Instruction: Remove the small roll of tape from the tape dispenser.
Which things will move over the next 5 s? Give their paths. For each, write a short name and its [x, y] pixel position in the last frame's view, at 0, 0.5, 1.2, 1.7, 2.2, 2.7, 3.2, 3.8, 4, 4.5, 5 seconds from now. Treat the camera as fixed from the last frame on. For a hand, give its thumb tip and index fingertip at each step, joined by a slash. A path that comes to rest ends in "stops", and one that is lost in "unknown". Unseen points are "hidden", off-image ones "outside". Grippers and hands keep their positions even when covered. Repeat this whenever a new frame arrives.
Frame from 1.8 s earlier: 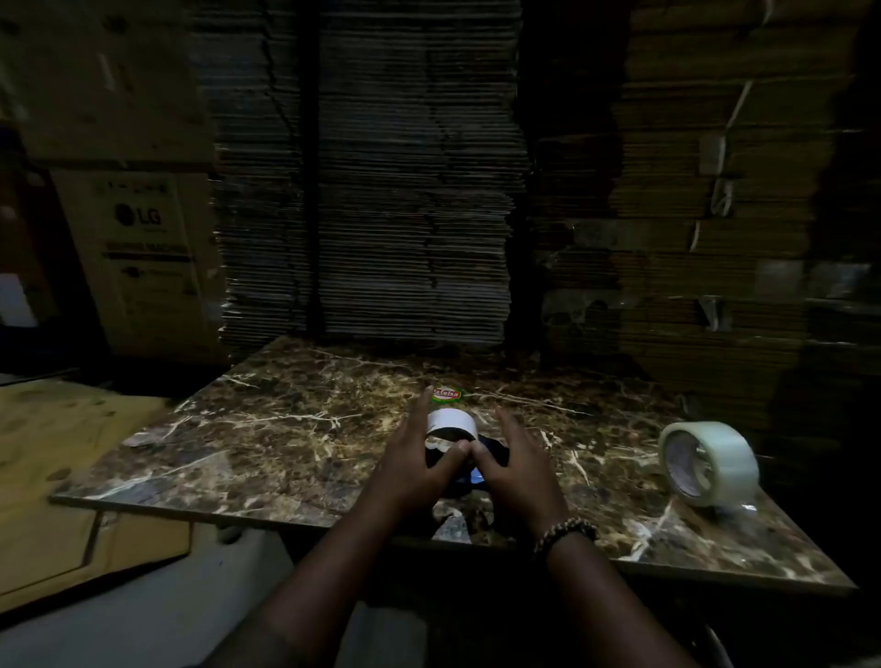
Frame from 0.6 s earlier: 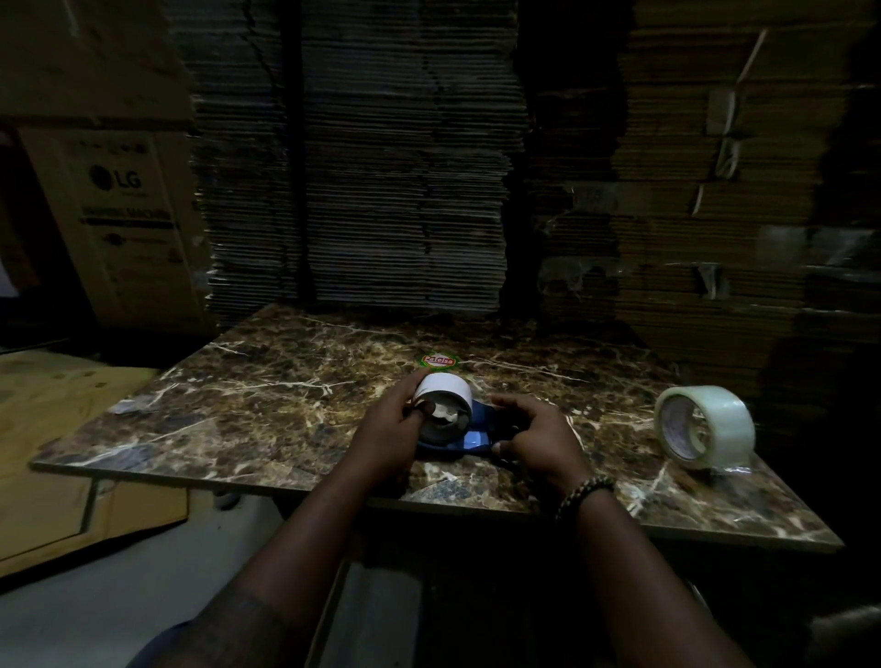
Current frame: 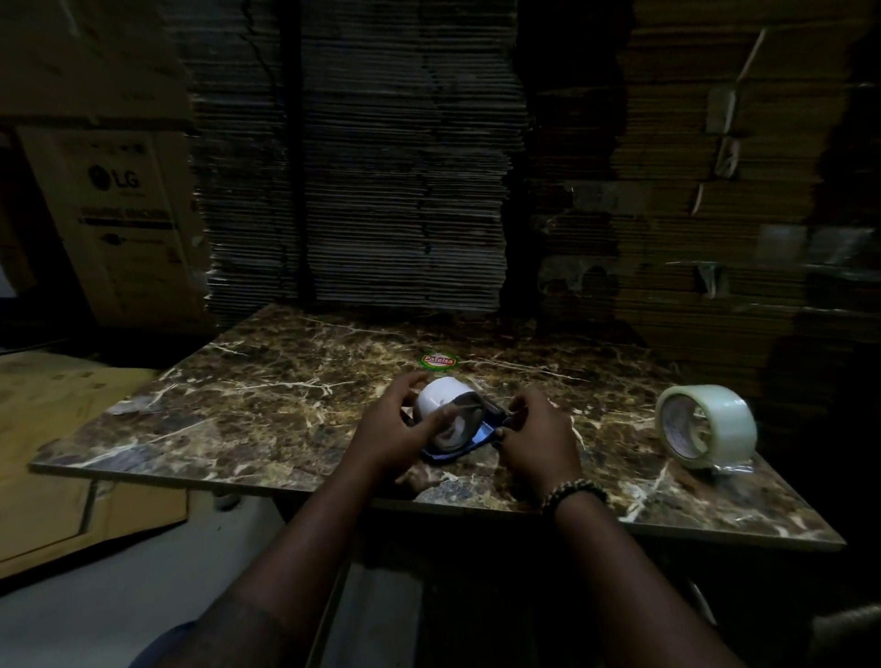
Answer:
small white tape roll: [445, 408] [464, 417] [467, 418] [475, 418] [474, 417] [473, 416] [475, 417] [473, 409] stops
blue tape dispenser: [465, 431] [464, 457] [464, 459] [466, 458] [468, 459] [467, 458] [467, 457] [472, 454] stops
left hand: [455, 405]/[431, 373] [432, 397]/[438, 402] [431, 425]/[454, 394] [440, 421]/[456, 394] [454, 428]/[448, 397] [447, 433]/[444, 398] [451, 430]/[455, 394] [457, 428]/[464, 392] [464, 457]/[462, 386] [457, 441]/[464, 384] [453, 421]/[469, 377]
right hand: [503, 433]/[510, 408] [493, 456]/[478, 387] [467, 454]/[472, 381] [475, 449]/[476, 380] [474, 449]/[477, 379] [476, 450]/[477, 380] [480, 447]/[479, 381] [481, 423]/[483, 368] [478, 421]/[483, 371] [476, 408]/[482, 369] [480, 404]/[485, 370]

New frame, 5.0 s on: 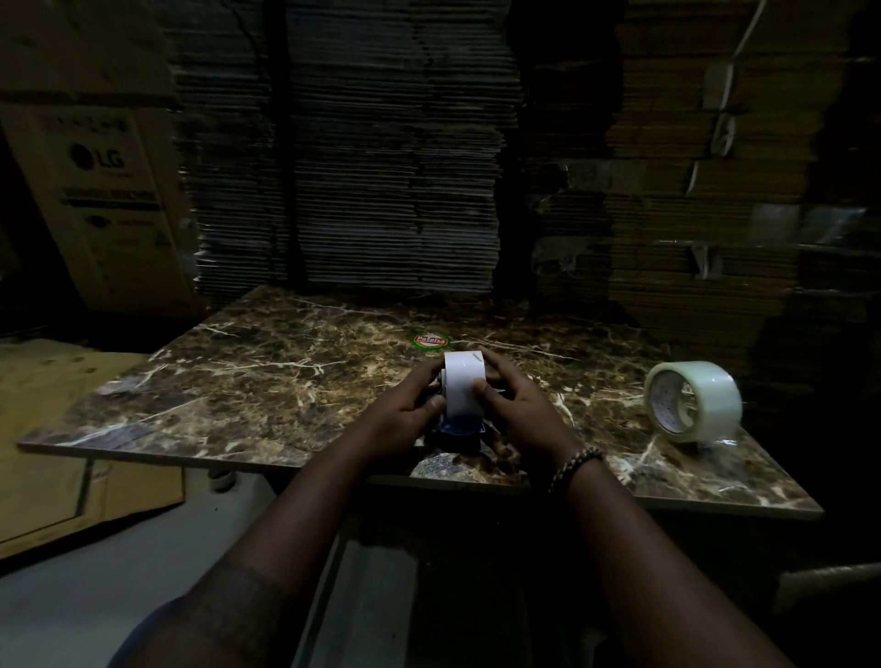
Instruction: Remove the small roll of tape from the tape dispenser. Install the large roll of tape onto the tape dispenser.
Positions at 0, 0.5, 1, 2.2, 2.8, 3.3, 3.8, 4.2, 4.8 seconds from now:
small white tape roll: [465, 383] [463, 386] [475, 386] [492, 388] [513, 384] [514, 380] [528, 374] [529, 369] [538, 371]
blue tape dispenser: [461, 426] [462, 426] [460, 425] [458, 414] [442, 408] [441, 403] stops
left hand: [444, 398]/[460, 354] [445, 395]/[457, 354] [448, 399]/[453, 367] [440, 397]/[452, 371] [416, 392]/[440, 373] [437, 405]/[416, 365] [402, 391]/[399, 339] [419, 400]/[406, 364] [407, 386]/[414, 346]
right hand: [471, 381]/[476, 347] [468, 387]/[478, 348] [477, 398]/[482, 350] [501, 403]/[496, 357] [516, 403]/[525, 357] [504, 417]/[508, 354] [524, 407]/[545, 342] [511, 393]/[514, 351] [487, 403]/[476, 396]

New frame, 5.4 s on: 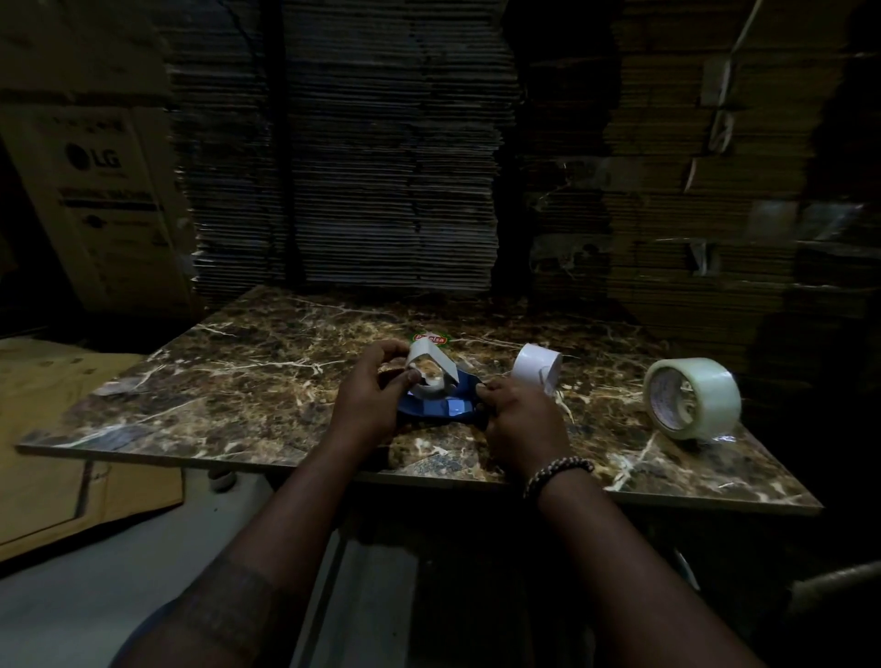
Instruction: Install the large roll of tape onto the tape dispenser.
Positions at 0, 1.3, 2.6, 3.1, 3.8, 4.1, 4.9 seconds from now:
small white tape roll: [537, 368] [537, 368] [530, 340] [537, 342] [550, 344] stops
left hand: [414, 371]/[408, 348] [440, 401]/[448, 339] [528, 394]/[518, 338] [536, 379]/[530, 328] [509, 401]/[509, 347] [555, 417]/[555, 359] [695, 431]/[718, 364]
right hand: [486, 402]/[474, 390] [483, 409]/[473, 397] [522, 363]/[550, 313] [524, 348]/[530, 341] [686, 391]/[731, 359] [677, 432]/[744, 385] [695, 426]/[736, 389]

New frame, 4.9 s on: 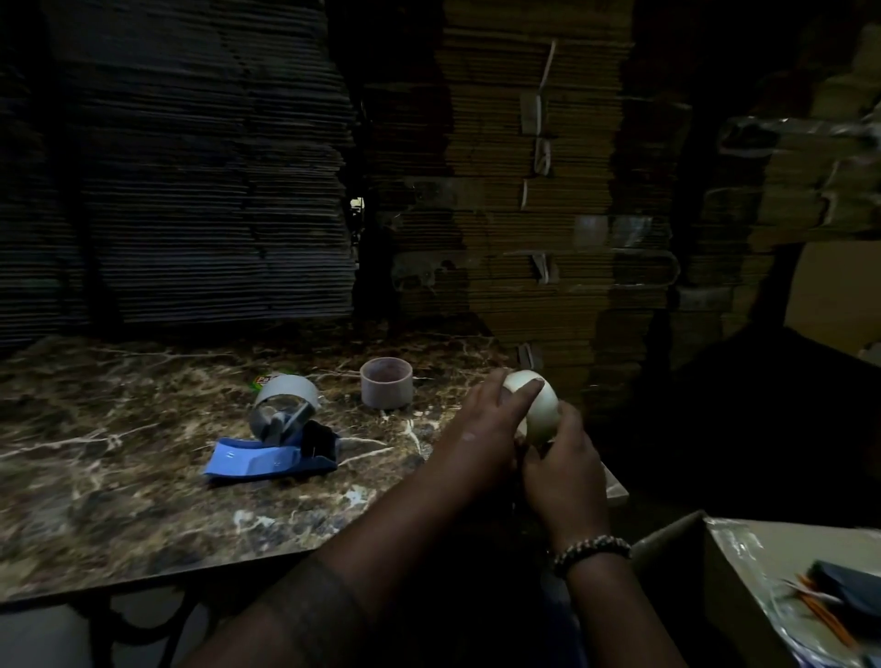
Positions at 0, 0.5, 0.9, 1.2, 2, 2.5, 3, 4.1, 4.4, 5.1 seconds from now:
blue tape dispenser: [278, 443] [278, 443] [278, 443] [285, 442] [282, 452] [277, 469] [276, 462] [264, 490] [280, 491] [273, 489]
large clear tape roll: [530, 406] [470, 376] [349, 370] [327, 371] [340, 384] [342, 388] [330, 404] [315, 436] [315, 435] [335, 437]
left hand: [525, 443]/[536, 377] [458, 417]/[466, 340] [313, 402]/[309, 325] [259, 426]/[262, 348] [266, 417]/[263, 375] [287, 427]/[269, 383] [257, 420]/[263, 380] [241, 401]/[247, 375] [263, 428]/[270, 392] [257, 437]/[268, 395]
right hand: [522, 440]/[552, 399] [461, 409]/[489, 377] [339, 414]/[368, 371] [314, 415]/[351, 374] [322, 424]/[367, 377] [328, 426]/[362, 383] [338, 444]/[359, 387] [332, 423]/[317, 391] [325, 422]/[305, 393] [347, 417]/[313, 393]

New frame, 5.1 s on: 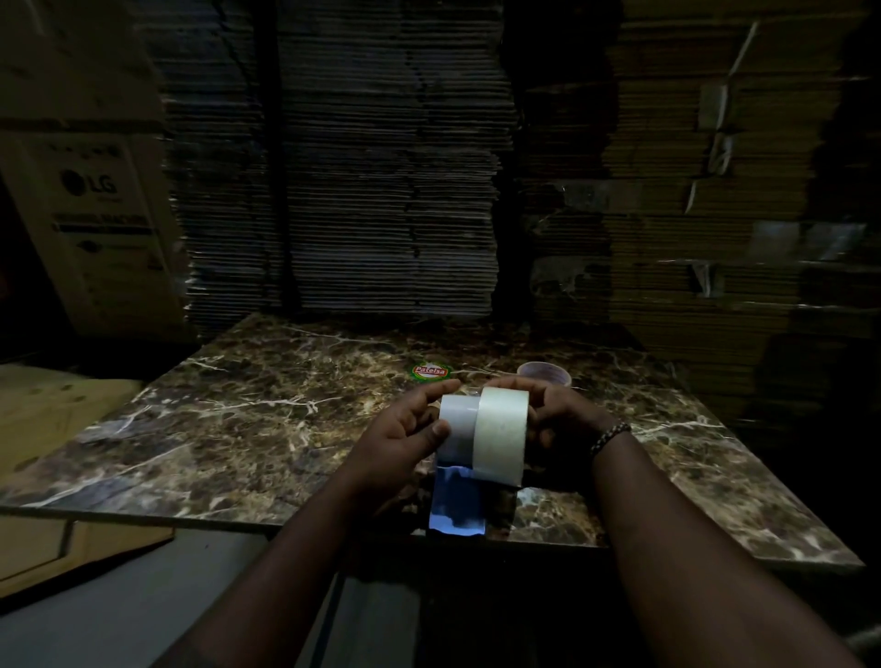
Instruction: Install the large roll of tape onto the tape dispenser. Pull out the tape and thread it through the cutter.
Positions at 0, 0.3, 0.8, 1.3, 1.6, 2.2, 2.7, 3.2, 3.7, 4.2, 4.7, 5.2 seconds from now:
blue tape dispenser: [458, 475] [459, 477] [460, 489] [462, 486] [463, 487] [462, 487] [457, 478] [458, 480] [456, 480] [452, 478] [448, 480] [447, 489]
left hand: [446, 424]/[452, 386] [450, 424]/[455, 384] [479, 460]/[475, 397] [489, 453]/[469, 389] [492, 451]/[470, 387] [486, 450]/[469, 389] [459, 433]/[444, 389] [456, 441]/[440, 394] [448, 441]/[441, 392] [445, 438]/[442, 393] [442, 437]/[437, 396] [447, 477]/[439, 411]
right hand: [519, 417]/[487, 389] [513, 421]/[484, 394] [507, 413]/[479, 389] [509, 401]/[508, 390] [514, 412]/[504, 404] [524, 385]/[499, 405] [509, 415]/[505, 378] [517, 477]/[508, 394] [517, 479]/[511, 394] [516, 474]/[508, 391] [504, 479]/[505, 396] [501, 489]/[501, 399]

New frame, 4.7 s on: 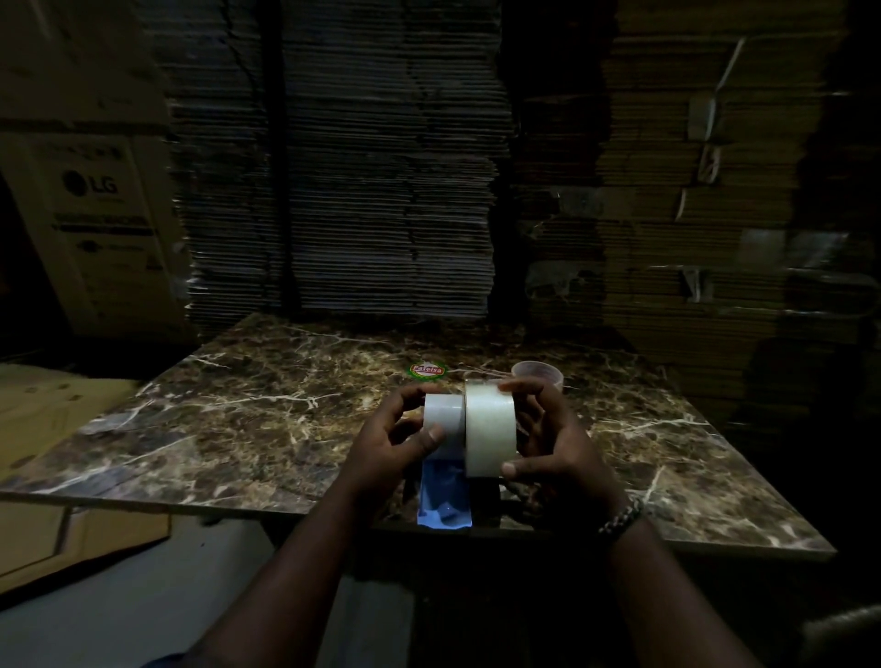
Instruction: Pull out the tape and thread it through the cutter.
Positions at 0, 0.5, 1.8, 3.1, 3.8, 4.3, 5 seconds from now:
blue tape dispenser: [445, 470] [443, 477] [446, 498] [437, 489] [446, 479] stops
large clear tape roll: [490, 430] [486, 434] [451, 436] [446, 433] stops
left hand: [440, 429]/[434, 390] [444, 465]/[436, 404] [427, 429]/[431, 428] [406, 402]/[430, 401] [401, 381]/[428, 389] [422, 401]/[427, 385] [447, 466]/[432, 390]
right hand: [498, 468]/[499, 390] [494, 477]/[496, 393] [458, 485]/[464, 396] [452, 374]/[469, 393] [493, 387]/[486, 403] [471, 382]/[481, 394] [480, 385]/[478, 399]

